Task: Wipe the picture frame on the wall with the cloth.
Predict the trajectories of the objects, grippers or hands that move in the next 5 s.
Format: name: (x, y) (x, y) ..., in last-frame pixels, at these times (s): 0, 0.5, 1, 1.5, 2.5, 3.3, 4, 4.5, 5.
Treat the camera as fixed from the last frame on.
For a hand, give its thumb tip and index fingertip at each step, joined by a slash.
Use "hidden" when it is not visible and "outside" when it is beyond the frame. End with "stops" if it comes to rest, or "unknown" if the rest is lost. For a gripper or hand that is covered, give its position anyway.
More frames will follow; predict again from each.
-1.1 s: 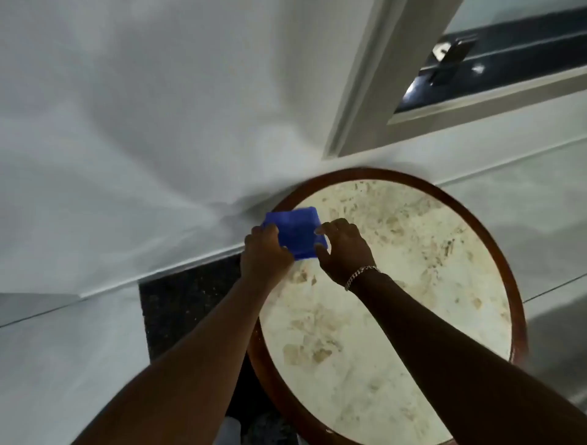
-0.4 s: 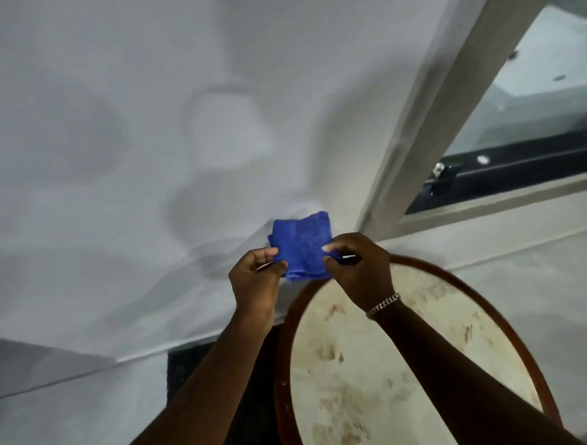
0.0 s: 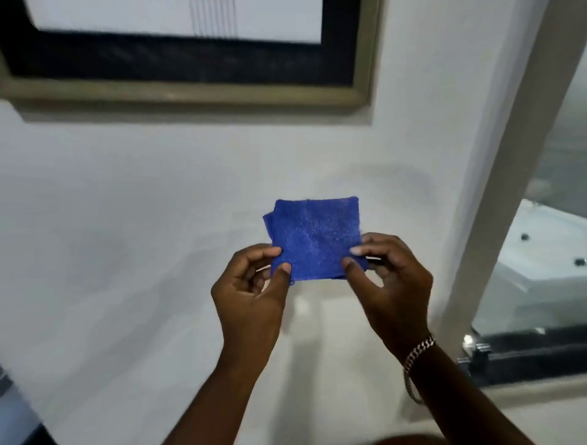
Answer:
folded blue cloth: (316, 239) (312, 79) (307, 91) (316, 87) (294, 93) (264, 98) (218, 96) (220, 92) (152, 91)
left hand: (285, 261)/(279, 247) (269, 97)/(271, 74) outside outside (164, 5)/outside (154, 4)/outside outside outside outside
right hand: (350, 255)/(356, 249) (334, 105)/(340, 74) (273, 107)/(289, 76) (282, 94)/(300, 58) (263, 101)/(280, 70) (231, 114)/(246, 76) (192, 110)/(204, 79) (192, 100)/(201, 65) (125, 100)/(133, 71)

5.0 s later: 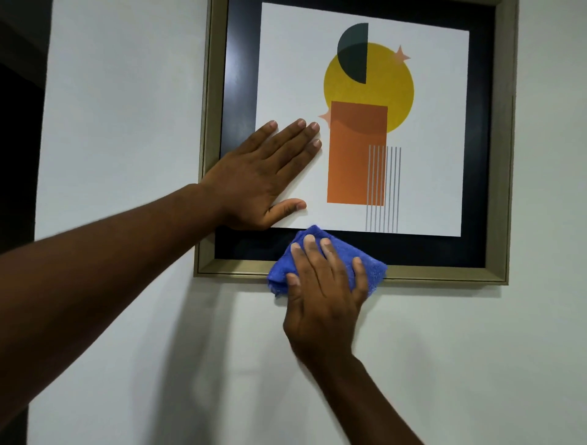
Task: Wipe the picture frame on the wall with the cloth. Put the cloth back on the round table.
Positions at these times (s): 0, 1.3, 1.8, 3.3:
folded blue cloth: (326, 265) (372, 278) (397, 281) outside
left hand: (304, 199)/(314, 135) (345, 246)/(323, 187) (360, 284)/(351, 259) outside
right hand: (303, 274)/(307, 247) (380, 285)/(354, 264) (391, 290)/(443, 250) outside

